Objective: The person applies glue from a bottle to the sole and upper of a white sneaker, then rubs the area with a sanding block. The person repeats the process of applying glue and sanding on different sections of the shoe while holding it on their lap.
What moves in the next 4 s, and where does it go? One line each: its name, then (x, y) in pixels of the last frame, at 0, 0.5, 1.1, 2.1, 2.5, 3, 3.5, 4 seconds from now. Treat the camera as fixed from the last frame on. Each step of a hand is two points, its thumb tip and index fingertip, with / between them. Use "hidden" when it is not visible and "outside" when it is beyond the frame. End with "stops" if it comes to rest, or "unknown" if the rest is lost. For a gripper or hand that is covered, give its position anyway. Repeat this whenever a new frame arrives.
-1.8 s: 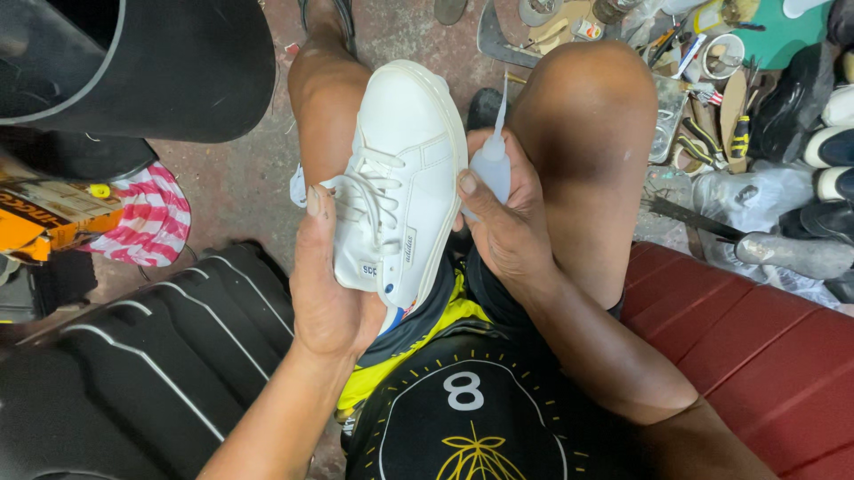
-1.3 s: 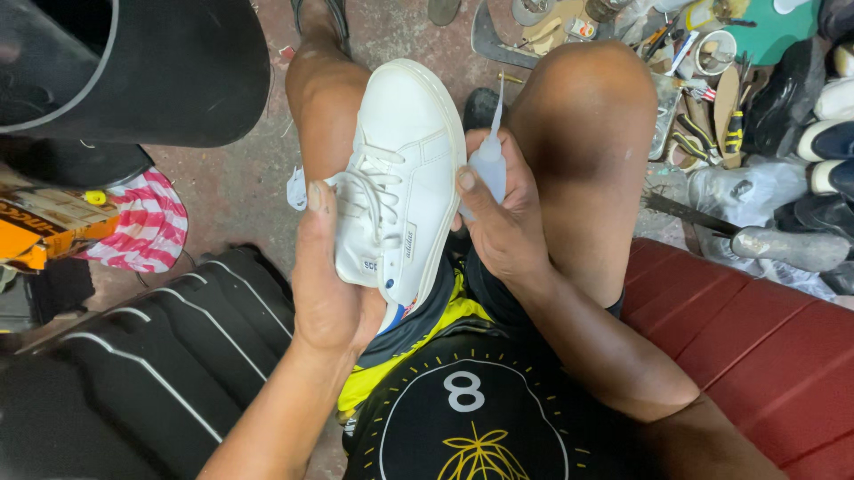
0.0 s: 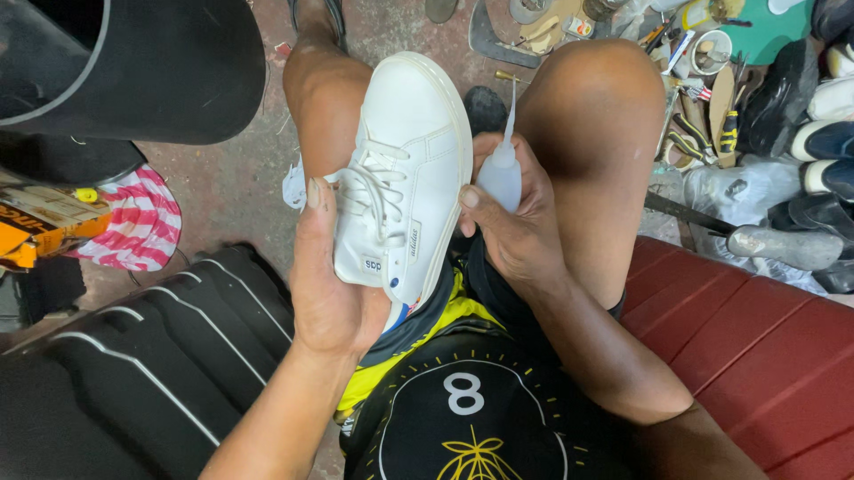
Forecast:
white sneaker with blue heel: (403, 181) (406, 187) (419, 190) (434, 203) (446, 204) (452, 202) (455, 190) (454, 195)
translucent glue bottle: (500, 176) (499, 177) (520, 169) (547, 166) (596, 160) (595, 146) (590, 151) (583, 152)
left hand: (307, 187)/(399, 155) (298, 196)/(404, 163) (350, 219)/(415, 172) (397, 259)/(439, 210) (429, 276)/(452, 219) (454, 277)/(470, 237) (444, 259)/(461, 199) (460, 271)/(474, 206)
right hand: (463, 191)/(468, 153) (480, 190)/(471, 161) (481, 176)/(489, 151) (505, 167)/(520, 138) (552, 162)/(569, 132) (537, 153)/(572, 116) (533, 158)/(569, 113) (534, 161)/(562, 115)

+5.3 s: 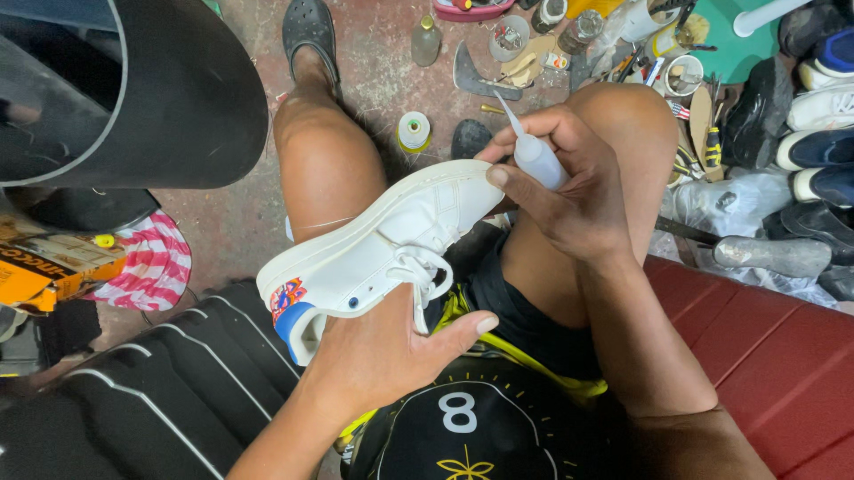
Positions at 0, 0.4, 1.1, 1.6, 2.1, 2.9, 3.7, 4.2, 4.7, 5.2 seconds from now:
translucent glue bottle: (538, 159) (539, 155) (570, 168) (587, 170) (579, 170) (579, 167) (577, 170) (580, 173) (575, 175) (611, 170)
left hand: (486, 319)/(438, 256) (478, 316)/(418, 286) (459, 286)/(391, 290) (461, 288)/(386, 302) (463, 290)/(392, 303) (463, 295)/(394, 307) (466, 297)/(402, 300) (471, 291)/(424, 258) (479, 289)/(433, 251) (459, 308)/(395, 315)
right hand: (491, 174)/(506, 139) (486, 171)/(501, 141) (550, 194)/(576, 161) (555, 201)/(574, 167) (553, 201)/(567, 168) (549, 198)/(567, 163) (555, 200)/(572, 163) (558, 196)/(573, 164) (556, 201)/(570, 163) (579, 194)/(611, 166)

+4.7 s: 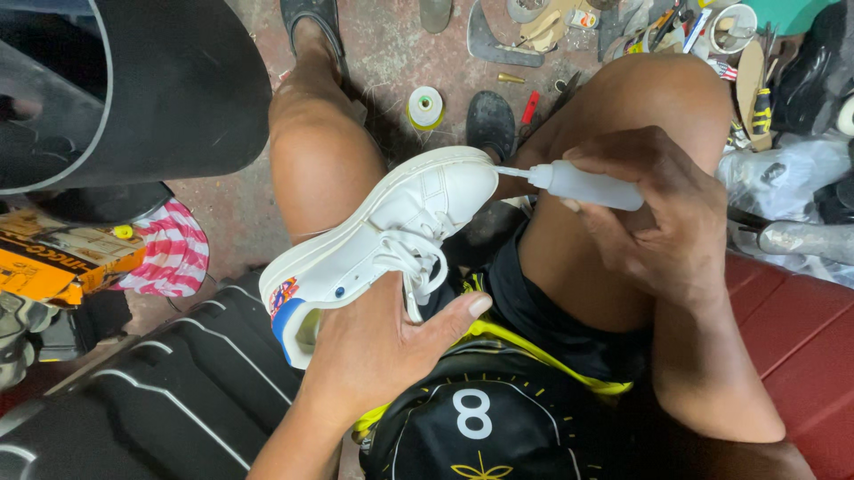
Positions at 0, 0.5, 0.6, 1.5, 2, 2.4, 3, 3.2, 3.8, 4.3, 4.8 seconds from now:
white sneaker with blue heel: (380, 240) (383, 241) (378, 238) (217, 27) outside outside (321, 162) (323, 201) (326, 240) (334, 233) (348, 239)
translucent glue bottle: (590, 185) (630, 180) (657, 170) (538, 55) (484, 60) (465, 37) stops
left hand: (485, 299)/(437, 255) (466, 313)/(401, 316) (454, 316)/(392, 318) (256, 123)/(280, 123) outside outside (392, 246)/(374, 172) (374, 285)/(376, 224) (373, 292)/(410, 225) (384, 289)/(408, 263) (402, 308)/(429, 227)
right hand: (573, 196)/(589, 156) (599, 188)/(637, 158) (624, 184)/(669, 160) (535, 64)/(545, 48) (478, 74)/(492, 62) (473, 83)/(482, 69) (466, 65)/(418, 109) (453, 109)/(409, 138) (418, 175)/(402, 199) (425, 160)/(407, 193) (437, 178)/(431, 207)

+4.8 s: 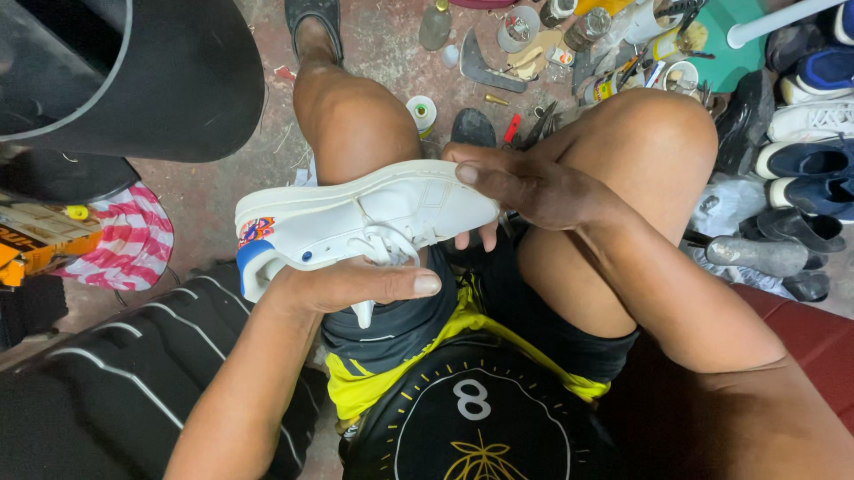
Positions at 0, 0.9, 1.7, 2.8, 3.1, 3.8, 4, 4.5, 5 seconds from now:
white sneaker with blue heel: (367, 223) (352, 17) outside (445, 61) (493, 47) (513, 48) (503, 54) (487, 71) (485, 91)
reddish-brown sandpaper piece: hidden hidden hidden hidden hidden (660, 153) (709, 147) (695, 185) (632, 195)
left hand: (429, 291)/(456, 214) (433, 27)/(441, 1) outside (426, 99)/(424, 85) (516, 115)/(514, 75) (542, 122)/(570, 45) (538, 119)/(566, 47) (548, 144)/(584, 65) (557, 171)/(596, 95)
right hand: (460, 169)/(444, 201) (722, 48)/(691, 52) (483, 149)/(475, 151) (488, 194)/(495, 192) (495, 190)/(491, 189) (673, 145)/(669, 143) (730, 144)/(721, 131) (690, 178)/(708, 163) (624, 205)/(665, 172)

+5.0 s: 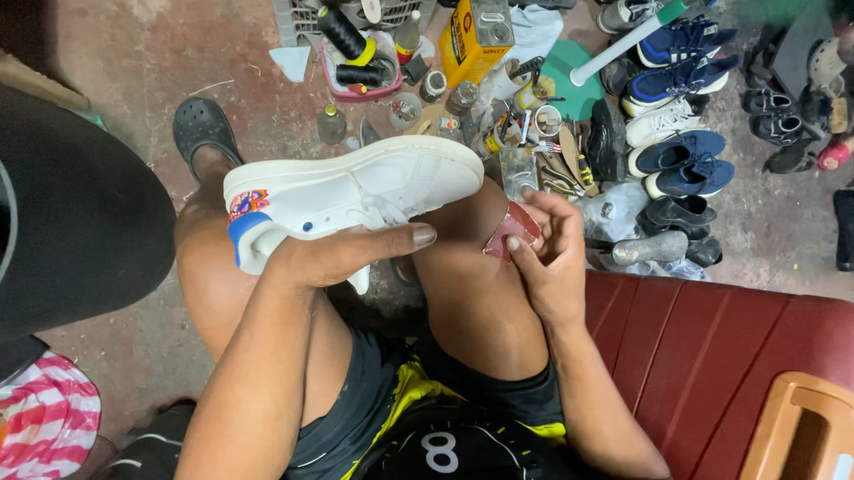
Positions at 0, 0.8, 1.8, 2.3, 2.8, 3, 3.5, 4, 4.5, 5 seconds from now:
white sneaker with blue heel: (352, 197) (333, 223) (329, 245) stops
reddish-brown sandpaper piece: (512, 232) (514, 232) (500, 231) (461, 230) (464, 225) (463, 225) (483, 207) (473, 219) (472, 220) (482, 222)
left hand: (427, 240)/(438, 176) (401, 280)/(428, 224) (404, 282)/(419, 258) (411, 283)/(426, 259) (410, 283)/(423, 258) (410, 282)/(423, 257) (410, 283)/(421, 259) (411, 277)/(420, 255) stops
right hand: (509, 241)/(529, 207) (530, 244)/(535, 235) (487, 229)/(495, 213) (445, 243)/(453, 228) (442, 238)/(450, 215) (438, 237)/(449, 213) (464, 209)/(474, 181) (458, 233)/(468, 203) (465, 232)/(465, 188) (507, 249)/(472, 203)

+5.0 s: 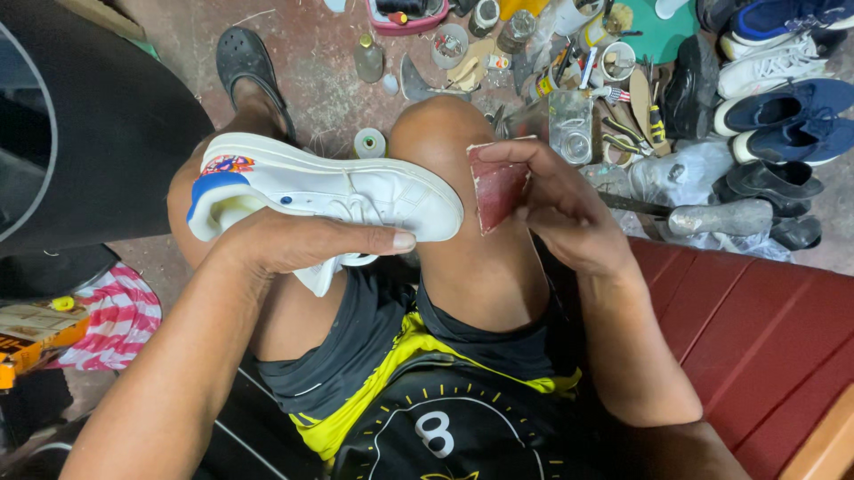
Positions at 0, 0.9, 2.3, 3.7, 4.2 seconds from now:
white sneaker with blue heel: (327, 195) (321, 203) (328, 205) (323, 208) (326, 216)
reddish-brown sandpaper piece: (498, 184) (491, 180) (485, 198) (485, 199) (475, 200)
left hand: (404, 244)/(419, 217) (407, 230)/(423, 208) (429, 238)/(447, 203) (423, 249)/(442, 207) (424, 269)/(444, 210)
right hand: (526, 219)/(488, 161) (481, 192)/(486, 169) (455, 194)/(465, 184) (460, 194)/(469, 183) (447, 200)/(457, 190)

